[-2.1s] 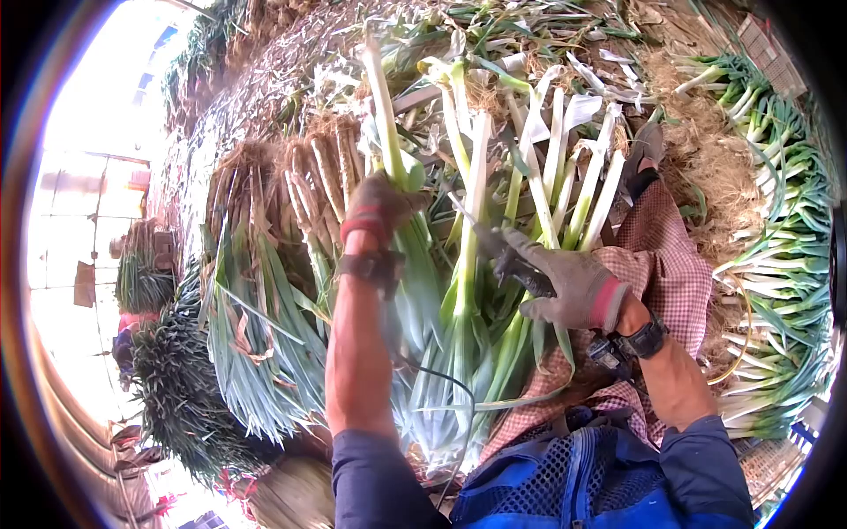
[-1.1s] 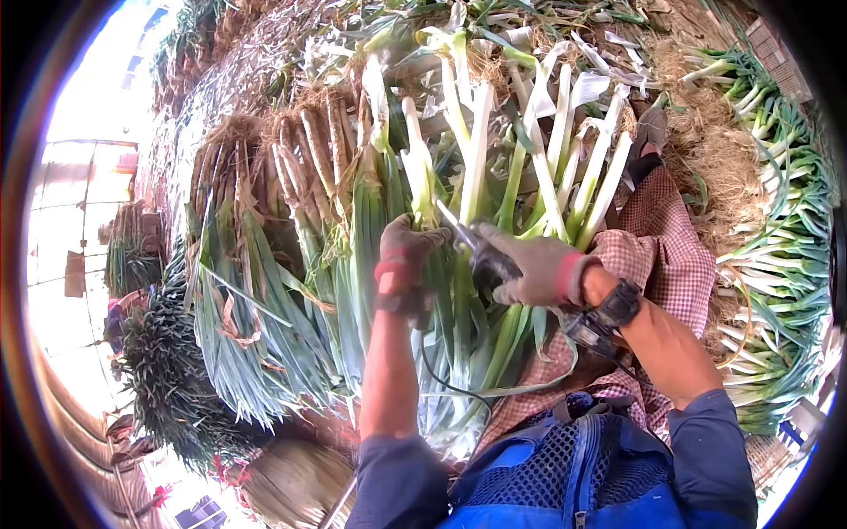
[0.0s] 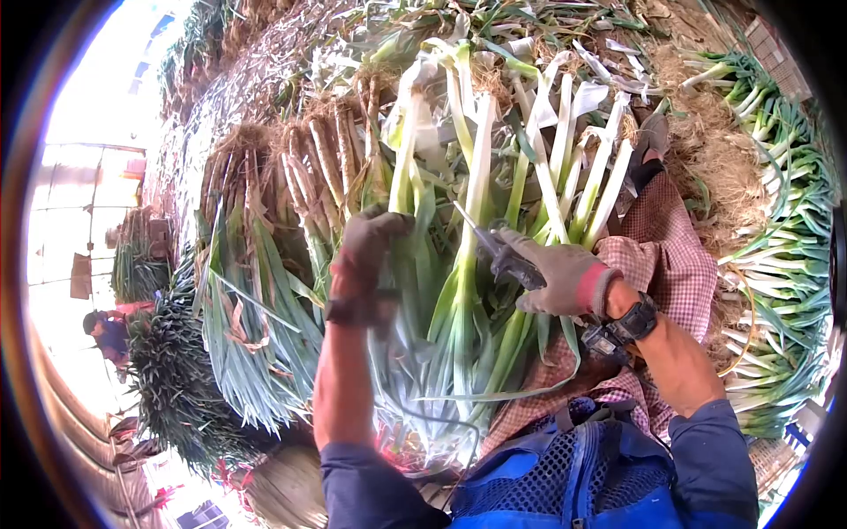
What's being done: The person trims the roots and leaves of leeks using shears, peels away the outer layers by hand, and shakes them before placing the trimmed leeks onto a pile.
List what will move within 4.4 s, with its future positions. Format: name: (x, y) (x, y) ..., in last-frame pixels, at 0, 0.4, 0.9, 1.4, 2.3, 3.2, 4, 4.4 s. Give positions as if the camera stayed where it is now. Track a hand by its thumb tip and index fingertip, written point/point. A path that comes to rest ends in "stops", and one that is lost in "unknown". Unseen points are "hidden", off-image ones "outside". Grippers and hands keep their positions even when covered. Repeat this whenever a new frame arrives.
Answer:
black shears with metal tip: (508, 258) (523, 262) (517, 242) (494, 266) (464, 252) (423, 267) (418, 233) (405, 209)
leek with white stalk: (400, 205) (307, 95) (421, 200) (415, 203) (467, 176) stops
leek with yellowish outer skin: hidden hidden hidden hidden (374, 187) (376, 225) (384, 198) (384, 209)
left hand: (398, 214)/(405, 211) (310, 95)/(324, 90) (433, 207)/(428, 204) (419, 205)/(422, 201) (394, 215)/(382, 209) (380, 249)/(372, 242) (397, 219)/(380, 219) (405, 224)/(386, 230)
right hand: (525, 298)/(509, 227) (542, 312)/(528, 231) (529, 296)/(521, 217) (511, 307)/(489, 232) (497, 302)/(472, 226) (454, 305)/(429, 247) (449, 268)/(427, 213) (434, 227)/(417, 185)

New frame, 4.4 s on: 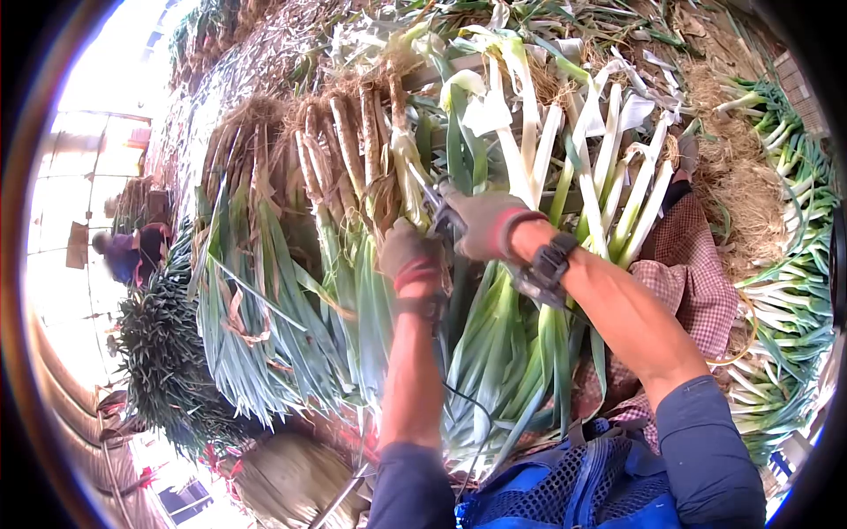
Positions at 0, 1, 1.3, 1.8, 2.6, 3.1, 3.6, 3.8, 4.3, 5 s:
black shears with metal tip: (443, 212) (463, 207) (456, 196) (506, 251) (561, 326) (530, 264) (555, 280) (555, 274) (564, 281) (554, 262)
leek with yellowish outer skin: (412, 205) (453, 259) (455, 258) (439, 249) (452, 218) (430, 215) (447, 199) (452, 217) (501, 252) (502, 253)
left hand: (434, 225)/(411, 229) (465, 295)/(449, 289) (472, 295)/(452, 293) (468, 275)/(454, 263) (477, 254)/(454, 219) (445, 242)/(441, 229) (467, 228)/(443, 220) (470, 250)/(448, 239) (532, 308)/(514, 302) (485, 209)/(427, 190)
right hand: (476, 236)/(456, 185) (491, 243)/(478, 182) (484, 229)/(472, 175) (527, 298)/(505, 218) (592, 373)/(560, 288) (556, 311)/(537, 230) (567, 323)/(558, 241) (567, 324)/(552, 242) (576, 326)/(567, 239) (570, 304)/(558, 226)

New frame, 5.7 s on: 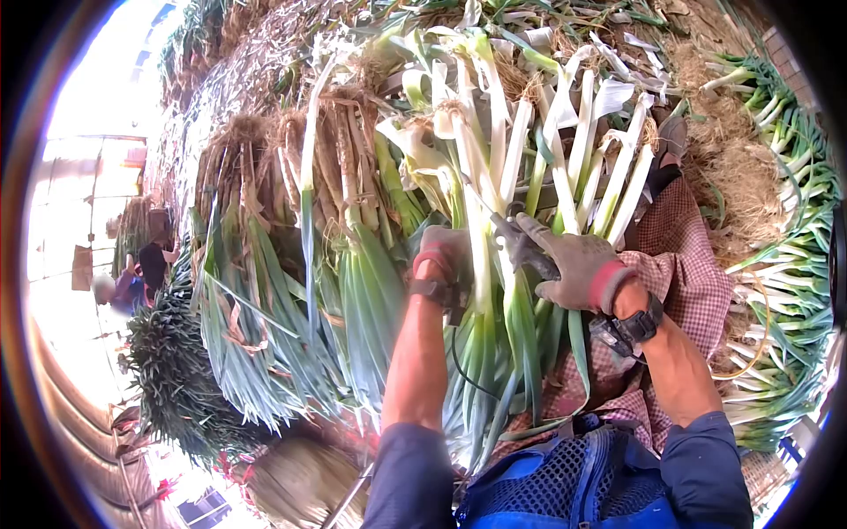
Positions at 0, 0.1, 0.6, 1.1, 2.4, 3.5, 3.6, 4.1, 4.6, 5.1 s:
black shears with metal tip: (524, 247) (528, 245) (542, 251) (550, 264) (557, 294) (729, 333) (722, 335) hidden hidden hidden
leek with loose green leaves: (450, 212) (451, 210) (421, 79) (558, 172) (558, 172) (558, 172) (558, 172) (540, 154) hidden hidden
bunch of peeled leeks: hidden hidden hidden hidden hidden hidden hidden hidden (471, 252) (481, 231)
left hand: (478, 243)/(457, 248) (474, 238)/(461, 249) (366, 19)/(383, 36) (478, 160)/(465, 163) (437, 351)/(419, 330) (420, 276)/(419, 279) (382, 268)/(388, 275) (425, 218)/(413, 210) (445, 195)/(448, 192) (492, 158)/(484, 153)
right hand: (546, 284)/(525, 212) (554, 284)/(532, 213) (560, 284)/(544, 219) (561, 287)/(542, 219) (563, 328)/(550, 244) (712, 368)/(745, 311) (720, 357)/(740, 319) (570, 200)/(577, 189) (490, 353)/(510, 342) (519, 208)/(529, 216)

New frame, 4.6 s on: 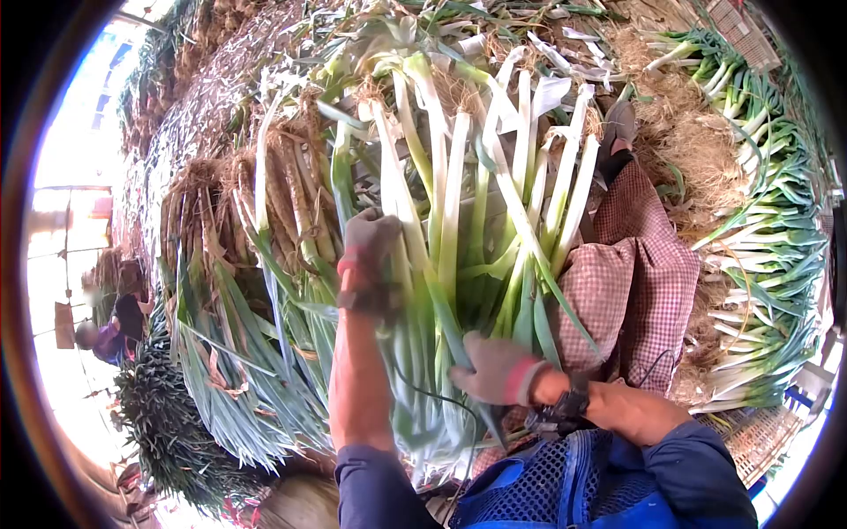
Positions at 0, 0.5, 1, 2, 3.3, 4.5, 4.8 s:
bunch of peeled leeks: (423, 271) (432, 248) (430, 250) (457, 292) (446, 340) (436, 355) (377, 468)
left hand: (393, 218)/(396, 215) (432, 174)/(426, 171) (423, 206)/(426, 198) (428, 259)/(432, 225) (439, 303)/(441, 280) (422, 302)/(428, 291) (356, 433)/(310, 395)
right hand: (456, 367)/(476, 353) (462, 221)/(475, 226) (438, 205)/(452, 210) (458, 239)/(461, 195) (493, 337)/(468, 293) (434, 360)/(402, 330) (351, 512)/(338, 452)

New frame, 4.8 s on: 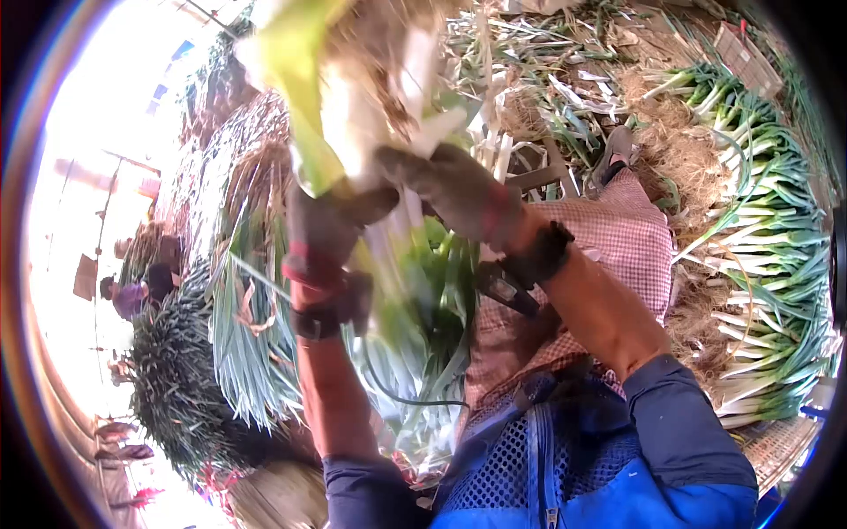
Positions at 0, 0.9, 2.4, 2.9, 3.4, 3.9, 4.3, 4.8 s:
bunch of peeled leeks: (390, 212) (111, 421) (431, 226) (438, 221) (434, 230) stops
left hand: (387, 187)/(373, 158) (99, 281)/(74, 204) (459, 236)/(395, 182) (463, 228)/(403, 178) (460, 234)/(408, 182) (457, 235)/(419, 187) (464, 233)/(422, 186) (457, 235)/(423, 187)

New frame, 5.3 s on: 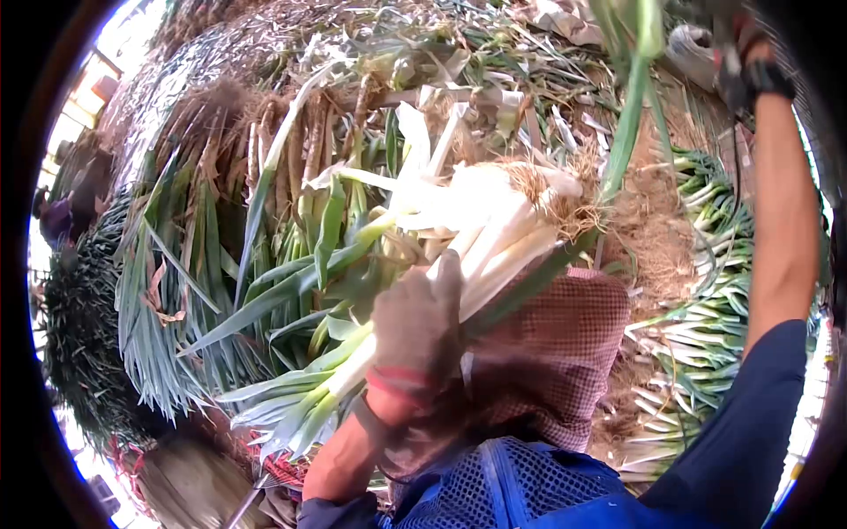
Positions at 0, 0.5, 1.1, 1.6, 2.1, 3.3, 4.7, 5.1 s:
bunch of peeled leeks: (430, 298) (422, 310) (414, 300) (424, 317) (421, 319) (385, 344) (409, 314) (460, 336)
left hand: (454, 311)/(446, 250) (449, 299)/(460, 256) (435, 314)/(424, 255) (448, 303)/(456, 262) (444, 310)/(454, 275) (471, 328)/(477, 271) (438, 324)/(483, 292) (428, 346)/(458, 304)
right hand: (686, 7)/(702, 2) (477, 196)/(468, 168) (681, 312)/(684, 315) (650, 47)/(649, 45) (597, 98)/(599, 100) (518, 314)/(488, 264) (542, 293)/(521, 222) (521, 309)/(517, 287)

